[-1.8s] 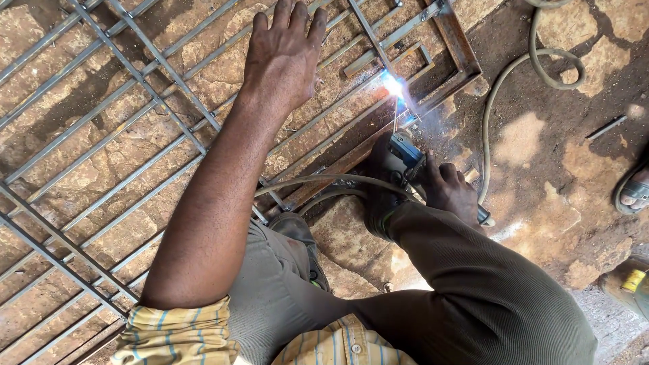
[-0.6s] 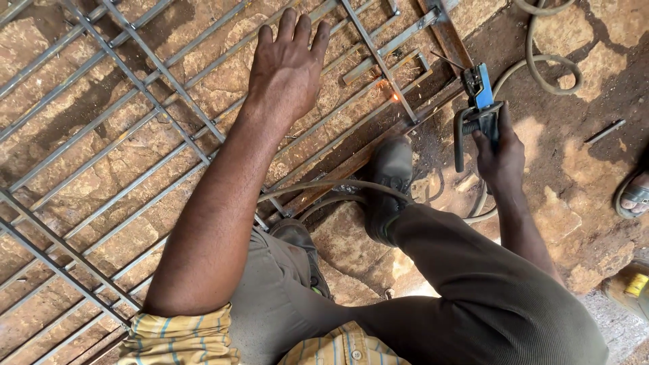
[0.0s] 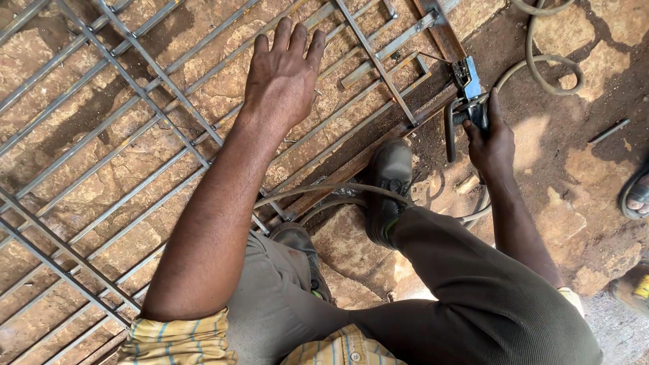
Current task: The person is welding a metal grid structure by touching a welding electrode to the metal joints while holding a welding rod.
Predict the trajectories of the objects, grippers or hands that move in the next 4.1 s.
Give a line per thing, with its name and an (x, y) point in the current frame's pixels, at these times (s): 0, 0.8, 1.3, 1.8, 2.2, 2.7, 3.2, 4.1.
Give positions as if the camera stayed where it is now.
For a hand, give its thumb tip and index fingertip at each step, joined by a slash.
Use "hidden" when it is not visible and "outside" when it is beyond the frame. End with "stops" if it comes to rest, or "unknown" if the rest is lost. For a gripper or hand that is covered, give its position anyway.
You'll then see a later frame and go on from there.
blue and black electrode holder with welding rod: (473, 95) (466, 94) (465, 96) (466, 95) (472, 94) (478, 118) (475, 115) (474, 114)
left hand: (292, 74)/(314, 28) (302, 89)/(313, 32) (296, 84)/(315, 31) (302, 88)/(316, 30) (295, 80)/(316, 30) stops
right hand: (465, 126)/(493, 91) (461, 125)/(491, 90) (459, 125)/(490, 92) (462, 124)/(492, 91) (465, 126)/(496, 89) (473, 145)/(504, 114) (469, 144)/(499, 113) (468, 142)/(498, 111)

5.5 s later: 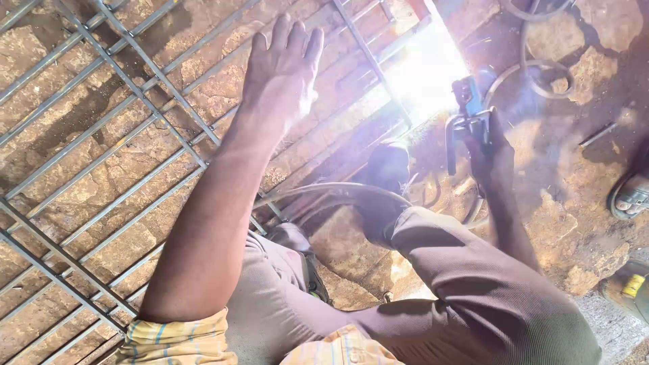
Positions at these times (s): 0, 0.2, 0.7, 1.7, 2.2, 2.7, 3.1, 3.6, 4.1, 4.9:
blue and black electrode holder with welding rod: (473, 113) (490, 104) (405, 77) (377, 95) (375, 93) (375, 94) (376, 93) (377, 91) (375, 98) (389, 109)
left hand: (295, 82)/(314, 28) (293, 74)/(308, 21) (285, 66)/(295, 19) (286, 77)/(290, 34) (287, 72)/(291, 35) (288, 73)/(292, 37) (288, 77)/(290, 40) (290, 75)/(290, 41) (291, 78)/(293, 38) (290, 75)/(294, 37)
right hand: (466, 136)/(498, 108) (477, 137)/(514, 102) (417, 111)/(423, 50) (384, 120)/(392, 81) (379, 115)/(387, 76) (379, 115)/(386, 76) (382, 116)/(390, 75) (382, 117)/(393, 74) (385, 123)/(391, 79) (397, 132)/(407, 91)

